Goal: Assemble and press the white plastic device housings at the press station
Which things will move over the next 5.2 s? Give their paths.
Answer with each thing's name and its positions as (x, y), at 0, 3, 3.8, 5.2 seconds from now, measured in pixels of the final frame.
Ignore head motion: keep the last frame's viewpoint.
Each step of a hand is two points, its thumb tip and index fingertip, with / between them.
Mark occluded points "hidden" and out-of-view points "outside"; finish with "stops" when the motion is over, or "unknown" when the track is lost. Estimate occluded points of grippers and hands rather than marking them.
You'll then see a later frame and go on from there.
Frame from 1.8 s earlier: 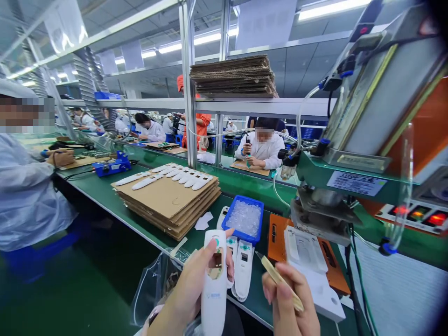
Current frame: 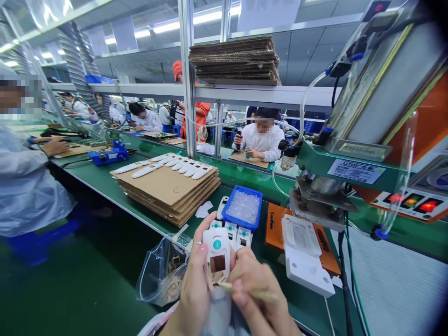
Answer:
craft knife with tape-wrapped handle: (249, 292) (252, 268) (274, 265) (271, 249)
white plastic housing with teal button: (218, 278) (146, 172) stops
white plastic housing with teal button: hidden (213, 239) (226, 256) (228, 266)
left hand: (204, 236)/(209, 215) (211, 230)/(207, 218) (232, 225)/(233, 217) (238, 244)/(218, 215)
right hand: (241, 292)/(236, 292) (243, 264)/(235, 258) (275, 268)/(254, 246) (262, 243)/(255, 257)

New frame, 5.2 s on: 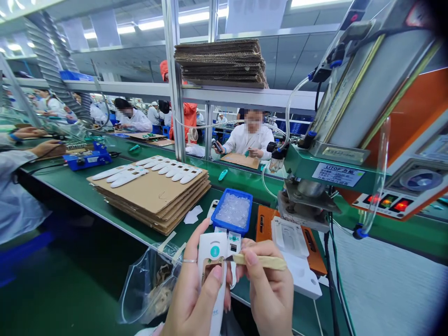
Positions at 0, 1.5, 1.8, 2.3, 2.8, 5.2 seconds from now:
craft knife with tape-wrapped handle: (258, 261) (261, 287) (258, 278) (240, 296) (175, 274) (264, 299)
white plastic housing with teal button: (212, 284) (211, 285) (211, 286) (205, 278) (133, 268) (136, 181)
left hand: (223, 258)/(204, 225) (214, 256)/(200, 227) (216, 258)/(200, 227) (184, 246)/(197, 222) (76, 247)/(119, 225) (211, 241)/(205, 231)
right hand: (248, 256)/(241, 272) (252, 277)/(244, 280) (248, 269)/(242, 277) (226, 300)/(219, 302) (155, 271)/(141, 266) (251, 290)/(243, 283)

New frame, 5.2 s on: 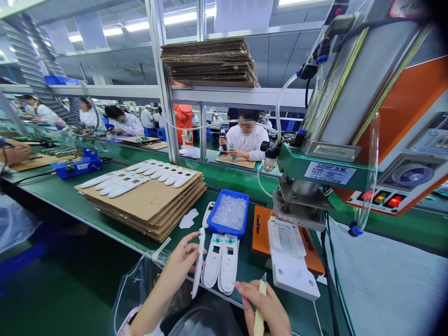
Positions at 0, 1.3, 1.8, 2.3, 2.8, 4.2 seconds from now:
craft knife with tape-wrapped handle: (260, 306) (244, 280) (255, 274) (243, 322) (243, 258) (251, 281)
white plastic housing with teal button: (199, 262) (194, 295) (204, 296) stops
left hand: (206, 247)/(200, 236) (204, 258)/(195, 231) (212, 265)/(199, 226) (214, 265)/(196, 228) (206, 265)/(202, 227) (202, 257)/(201, 227)
right hand: (248, 297)/(238, 290) (240, 278)/(219, 259) (244, 270)/(237, 272) (227, 292)/(216, 295) (236, 255)/(231, 264) (237, 280)/(232, 279)

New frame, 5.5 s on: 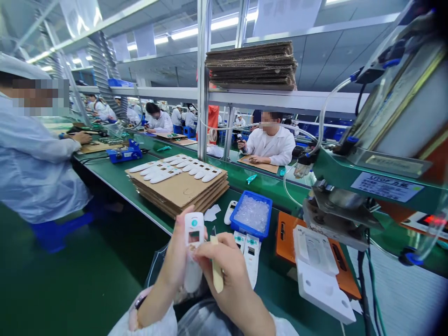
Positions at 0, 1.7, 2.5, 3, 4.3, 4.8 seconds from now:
craft knife with tape-wrapped handle: (216, 261) (270, 310) (274, 286) (287, 291) (309, 275) (301, 291)
white plastic housing with teal button: (194, 250) (177, 179) stops
white plastic housing with teal button: (239, 245) (239, 245) (231, 258) (239, 264) (255, 280) (258, 282)
left hand: (182, 213)/(194, 208) (233, 237)/(233, 220) (231, 238)/(234, 248) (245, 243)/(246, 255) (256, 242)/(241, 215) (255, 248)/(237, 212)
right hand: (201, 260)/(191, 261) (260, 301)/(251, 297) (264, 280)/(257, 270) (271, 279)/(262, 263) (282, 265)/(279, 262) (271, 270)/(267, 265)

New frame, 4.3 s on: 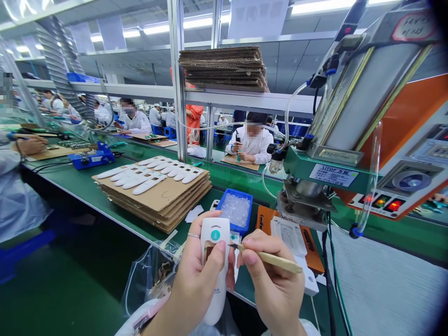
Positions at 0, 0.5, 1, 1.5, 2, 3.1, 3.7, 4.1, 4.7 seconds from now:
craft knife with tape-wrapped handle: (268, 259) (262, 274) (257, 241) (261, 297) (262, 266) (260, 274) (265, 269) (265, 268) (264, 275)
white plastic housing with teal button: (215, 270) (214, 272) (217, 277) stops
left hand: (226, 236)/(216, 213) (225, 242)/(210, 211) (225, 246)/(215, 215) (223, 243)/(211, 216) (219, 246)/(210, 217) (221, 245)/(209, 217) (223, 246)/(208, 217) (224, 245)/(210, 217) (218, 246)/(210, 218)
right hand: (247, 253)/(244, 251) (239, 260)/(233, 256) (246, 240)/(243, 249) (240, 268)/(232, 273) (248, 261)/(243, 264) (243, 267)/(238, 265) (246, 264)/(240, 263) (247, 261)/(241, 261) (243, 266)/(236, 272)

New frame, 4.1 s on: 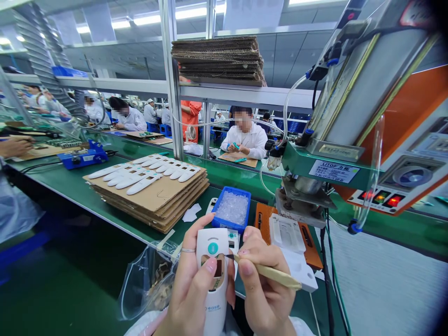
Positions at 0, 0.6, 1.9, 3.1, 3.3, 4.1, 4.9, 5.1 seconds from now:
craft knife with tape-wrapped handle: (265, 272) (265, 279) (266, 287) (269, 284) (266, 283) (262, 295) (245, 297) (243, 295)
left hand: (222, 248)/(207, 218) (216, 249)/(206, 218) (223, 252)/(205, 220) (222, 252)/(209, 221) (222, 252)/(208, 221) (223, 254)/(210, 223) (227, 258)/(212, 224) (226, 258)/(211, 225)
right hand: (246, 265)/(240, 266) (242, 270)/(234, 277) (245, 278)/(241, 277) (249, 275)/(243, 276) (247, 274)/(242, 274) (241, 279)/(233, 287) (234, 294)/(232, 307) (235, 293)/(233, 303)

